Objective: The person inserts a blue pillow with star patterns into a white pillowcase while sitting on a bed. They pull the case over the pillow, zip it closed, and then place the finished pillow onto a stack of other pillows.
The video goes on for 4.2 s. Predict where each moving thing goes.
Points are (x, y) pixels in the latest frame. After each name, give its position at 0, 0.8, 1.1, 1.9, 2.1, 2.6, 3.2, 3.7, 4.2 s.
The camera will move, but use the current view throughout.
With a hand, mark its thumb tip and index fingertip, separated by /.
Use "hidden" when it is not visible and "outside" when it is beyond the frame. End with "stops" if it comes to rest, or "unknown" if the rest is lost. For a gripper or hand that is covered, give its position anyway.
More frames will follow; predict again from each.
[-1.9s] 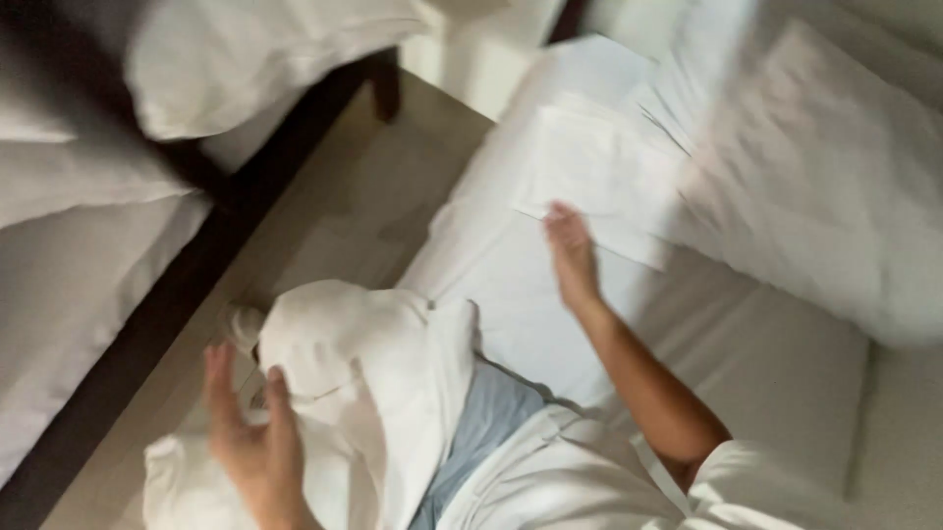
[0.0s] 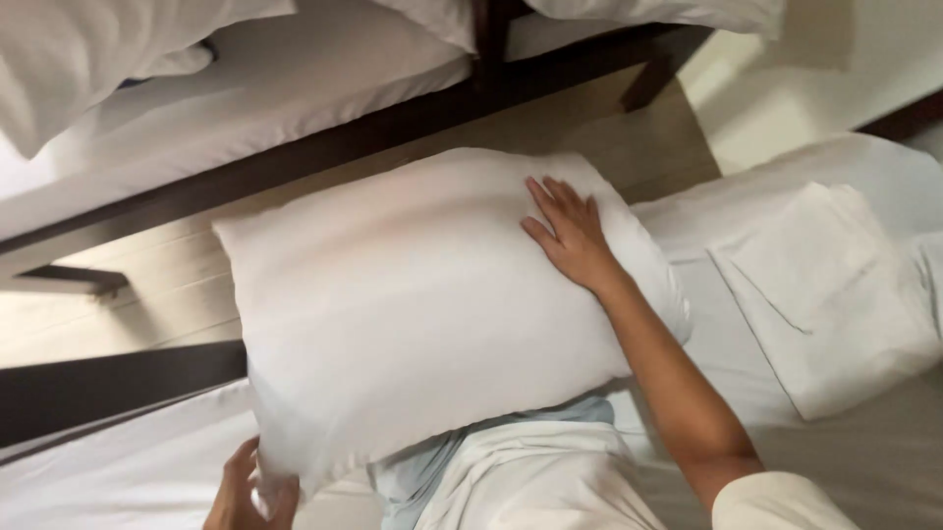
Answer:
white pillow: (435, 302) (377, 291) (376, 301) (322, 282) (146, 218) (128, 376) outside outside hidden
right hand: (529, 226)/(537, 181) (627, 127)/(630, 125) (536, 155)/(553, 120) (561, 252)/(558, 226) (556, 215)/(571, 163) (398, 255)/(395, 208) outside (330, 190)/(323, 136) (501, 247)/(513, 200)

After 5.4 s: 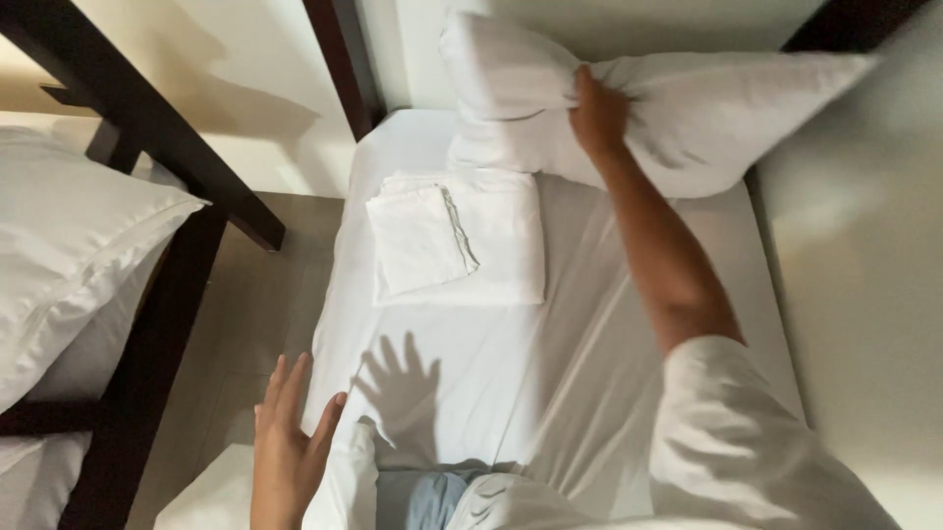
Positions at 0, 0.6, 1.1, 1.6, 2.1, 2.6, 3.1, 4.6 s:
white pillow: (648, 115) outside outside outside outside outside outside outside
left hand: (344, 401)/(302, 363) outside/(120, 510) outside unknown
right hand: (564, 126)/(592, 80) (266, 295)/(256, 207) outside unknown

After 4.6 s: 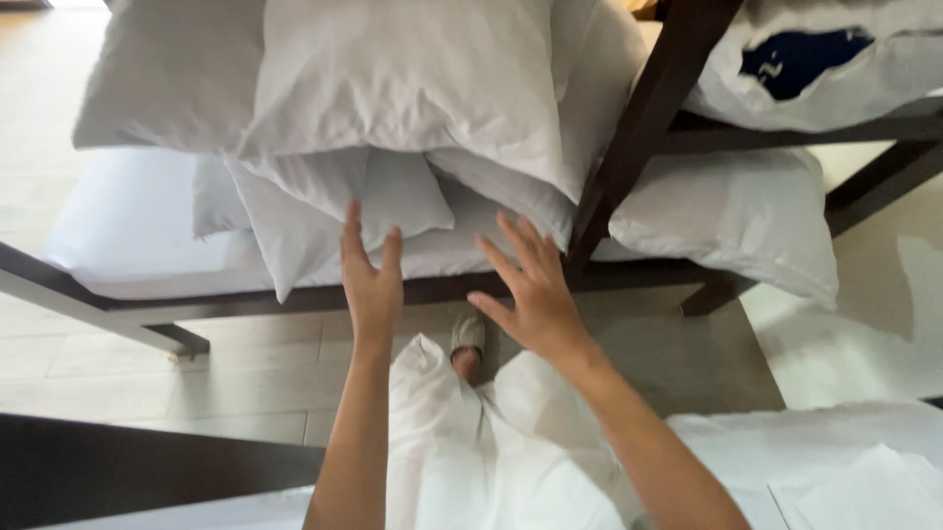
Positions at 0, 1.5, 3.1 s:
loose white pillowcase: (494, 442) (487, 412) (466, 406)
left hand: (384, 230)/(340, 205) (410, 394)/(387, 382) unknown
right hand: (472, 297)/(478, 237) (530, 455)/(536, 388) (500, 428)/(498, 394)

